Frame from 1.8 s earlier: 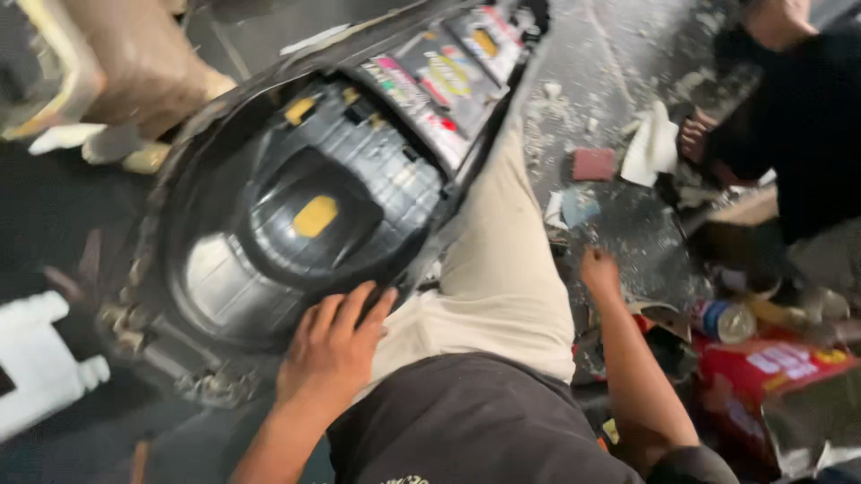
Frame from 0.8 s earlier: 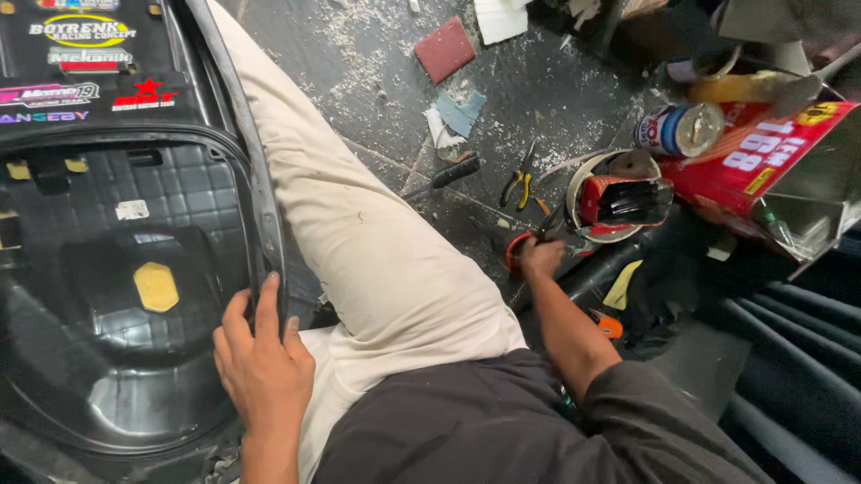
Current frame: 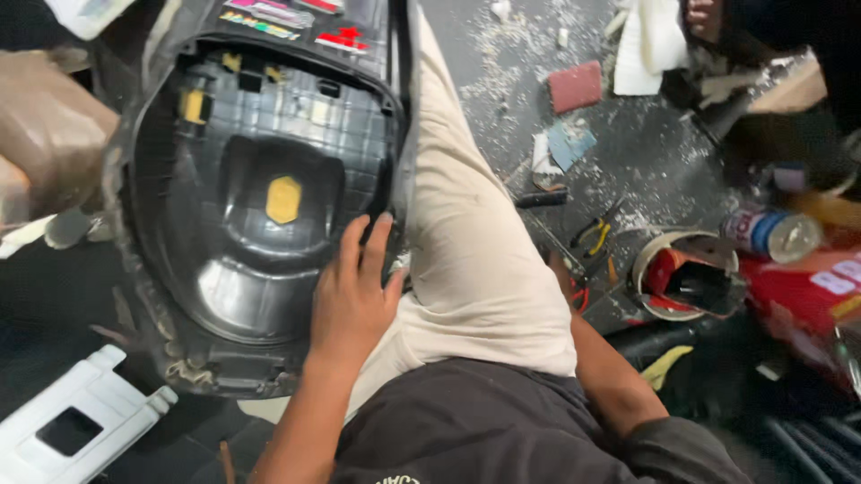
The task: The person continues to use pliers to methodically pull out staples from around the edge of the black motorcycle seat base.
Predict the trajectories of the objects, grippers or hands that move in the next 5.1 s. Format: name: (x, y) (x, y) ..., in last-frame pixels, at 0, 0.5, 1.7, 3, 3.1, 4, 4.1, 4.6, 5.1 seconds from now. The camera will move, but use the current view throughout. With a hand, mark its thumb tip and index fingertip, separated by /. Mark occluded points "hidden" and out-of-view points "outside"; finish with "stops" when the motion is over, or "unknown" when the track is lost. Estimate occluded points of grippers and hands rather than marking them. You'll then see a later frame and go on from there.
black motorcycle seat base: (269, 168) (277, 178) (269, 169) (268, 173) (266, 171) (268, 174) (267, 175) (252, 186) (259, 182)
yellow-handled needle-nose pliers: (599, 226) hidden (602, 232) (470, 216) (448, 218) (435, 234) (425, 237) (420, 228) (408, 227)
orange-handled scissors: (574, 289) (506, 246) hidden hidden hidden hidden hidden hidden hidden
left hand: (406, 277)/(387, 229) (370, 291)/(360, 258) (414, 286)/(383, 241) (394, 274)/(391, 261) (393, 275)/(390, 262) (393, 279)/(390, 262) (394, 280)/(390, 265) (382, 299)/(370, 280) (375, 293)/(375, 283)
right hand: (542, 266)/(554, 259) (429, 236)/(463, 238) (580, 256)/(590, 262) (467, 253)/(495, 244) (442, 257)/(473, 248) (420, 277)/(452, 262) (414, 281)/(446, 267) (413, 271)/(435, 245) (409, 257)/(443, 240)

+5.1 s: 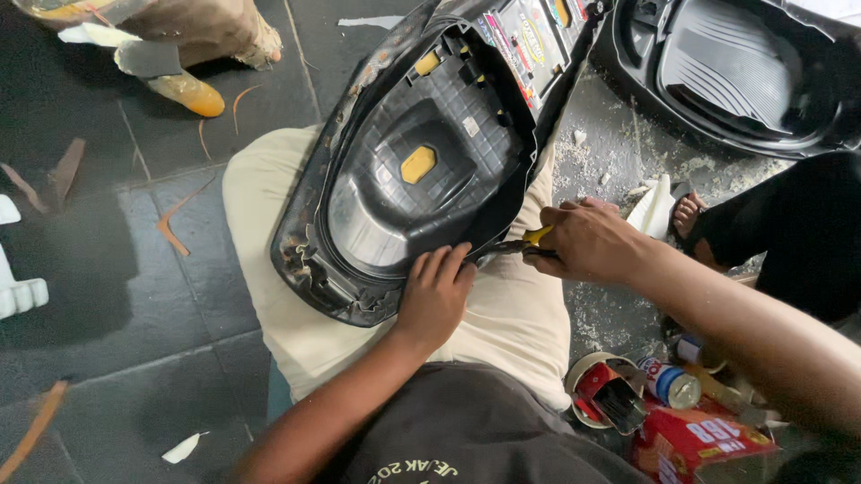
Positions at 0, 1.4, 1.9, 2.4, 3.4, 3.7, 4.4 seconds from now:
black motorcycle seat base: (430, 145) (441, 149) (496, 142) (469, 149) (439, 148) (434, 148) (447, 143)
yellow-handled needle-nose pliers: (530, 243) (610, 266) (583, 356) (572, 351) (572, 351) (572, 351) hidden
orange-handled scissors: hidden hidden (537, 374) (537, 374) hidden hidden (568, 323)
left hand: (470, 282)/(473, 274) (482, 289)/(487, 258) (494, 296)/(499, 268) (485, 285)/(510, 268) (468, 281)/(476, 273) (466, 283)/(477, 273) (476, 280)/(484, 261)
right hand: (533, 266)/(557, 266) (602, 290)/(604, 305) (561, 362)/(573, 371) (565, 318)/(572, 308) (509, 309)/(489, 270) (510, 312)/(493, 275) (583, 302)/(581, 296)

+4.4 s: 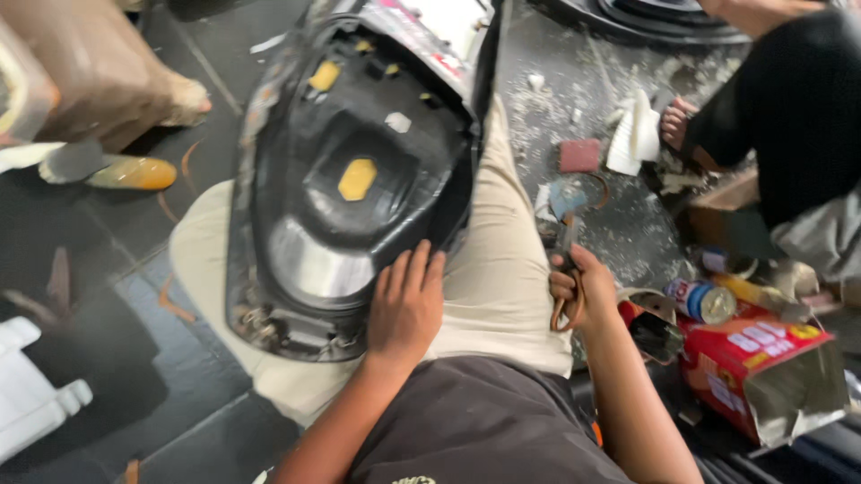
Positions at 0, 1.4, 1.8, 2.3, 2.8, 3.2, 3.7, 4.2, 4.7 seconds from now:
black motorcycle seat base: (363, 159) (363, 157) (351, 164) (348, 164) (340, 167) (336, 175) (339, 170) (339, 172) (322, 186)
yellow-handled needle-nose pliers: hidden (574, 280) (581, 204) (475, 257) (500, 260) (464, 277) (454, 304) (455, 287) (439, 293)
left hand: (440, 284)/(442, 262) (456, 297)/(453, 249) (441, 301)/(444, 271) (435, 309)/(436, 276) (434, 312)/(433, 277) (401, 318)/(387, 292) (392, 315)/(378, 302) (392, 313)/(380, 302) (394, 334)/(379, 329)
right hand: (571, 258)/(568, 252) (567, 292)/(590, 292) (581, 228)/(580, 241) (481, 278)/(507, 272) (519, 265)/(526, 291) (481, 301)/(509, 297) (463, 315)/(503, 326) (471, 315)/(490, 303) (448, 316)/(470, 304)

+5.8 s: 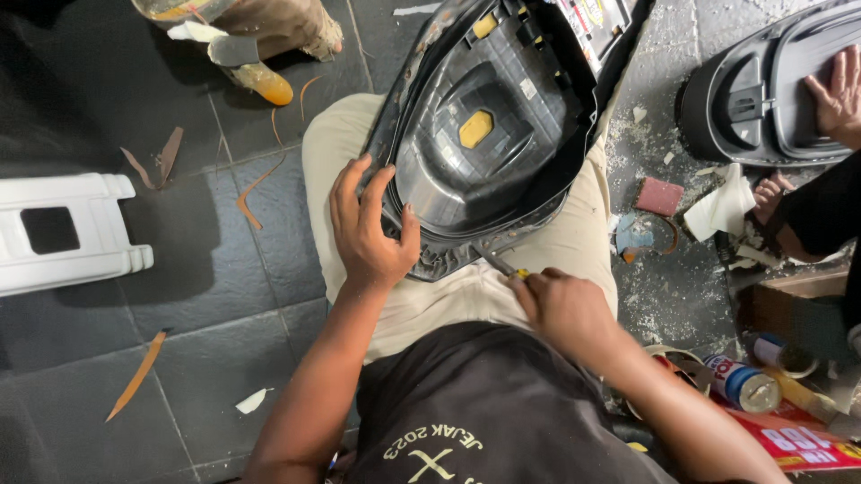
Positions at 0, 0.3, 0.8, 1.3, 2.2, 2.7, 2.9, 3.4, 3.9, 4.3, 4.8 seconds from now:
black motorcycle seat base: (488, 118) (489, 124) (483, 122) (485, 127) (478, 133) (493, 129) (510, 133) (534, 140) (525, 141) (523, 135) (516, 135)
yellow-handled needle-nose pliers: (518, 276) (536, 315) (523, 289) (505, 283) (500, 289) (490, 318) (510, 333) (572, 361) (659, 284) (637, 239) (674, 213)
left hand: (408, 210)/(394, 176) (405, 213)/(394, 180) (401, 214)/(391, 182) (399, 212)/(390, 181) (394, 221)/(391, 187) (388, 216)/(393, 182) (426, 215)/(416, 187) (450, 215)/(445, 175) (563, 360)/(551, 327) (562, 353)/(535, 331) (557, 354)/(533, 332)
right hand: (518, 290)/(532, 309) (541, 320)/(543, 342) (530, 280)/(532, 325) (514, 286)/(528, 312) (503, 321)/(520, 320) (495, 319)/(507, 354) (526, 337)/(527, 374) (571, 392)/(575, 389) (655, 312)/(670, 315) (633, 275)/(658, 275) (689, 253)/(689, 258)

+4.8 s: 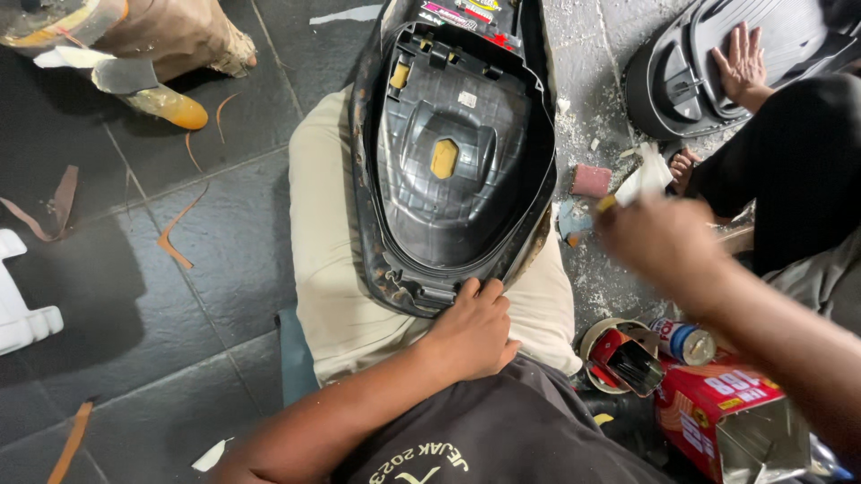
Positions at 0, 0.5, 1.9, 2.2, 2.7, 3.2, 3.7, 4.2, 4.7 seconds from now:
black motorcycle seat base: (451, 141) (453, 153) (459, 169) (461, 168) (456, 168) (461, 169) (473, 176) (488, 194) (476, 182)
yellow-handled needle-nose pliers: (608, 204) (575, 259) (535, 328) (512, 325) (515, 340) (499, 328) (505, 369) (527, 359) (529, 323)
left hand: (519, 356)/(494, 336) (516, 409)/(516, 380) (464, 346)/(462, 347) (460, 348)/(461, 348) (456, 344)/(459, 336) (405, 328)/(399, 315) (400, 315)/(402, 325) (416, 346)/(406, 356) (419, 344)/(394, 355)
right hand: (626, 241)/(626, 246) (568, 293)/(584, 285) (549, 352)/(558, 366) (516, 357)/(541, 358) (532, 344)/(548, 373) (503, 359)/(531, 362) (504, 401)/(526, 403) (526, 393)/(545, 397) (530, 349)/(559, 356)

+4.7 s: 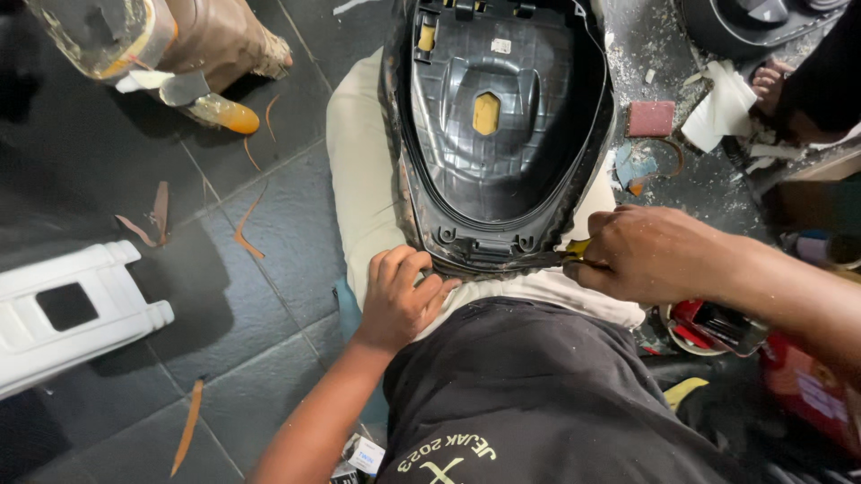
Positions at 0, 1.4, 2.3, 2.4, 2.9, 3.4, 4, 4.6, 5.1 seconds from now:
black motorcycle seat base: (494, 110) (495, 109) (485, 112) (485, 112) (478, 115) (481, 118) (487, 119) (502, 106) (498, 91)
yellow-handled needle-nose pliers: (570, 253) (524, 283) (541, 291) (546, 319) (550, 287) (552, 303) (546, 286) (518, 280) (530, 279)
left hand: (458, 288)/(432, 297) (466, 285)/(462, 291) (465, 289)/(459, 291) (466, 291)/(459, 293) (466, 292)/(457, 295) (467, 294)/(456, 299) (465, 289)/(458, 293) (471, 293)/(461, 305) (464, 282)/(455, 291)
right hand: (572, 277)/(609, 285) (527, 311)/(548, 315) (549, 313)/(559, 327) (561, 329)/(563, 336) (548, 319)/(578, 315) (557, 325)/(576, 342) (547, 310)/(575, 324) (509, 312)/(537, 322) (543, 272)/(564, 322)

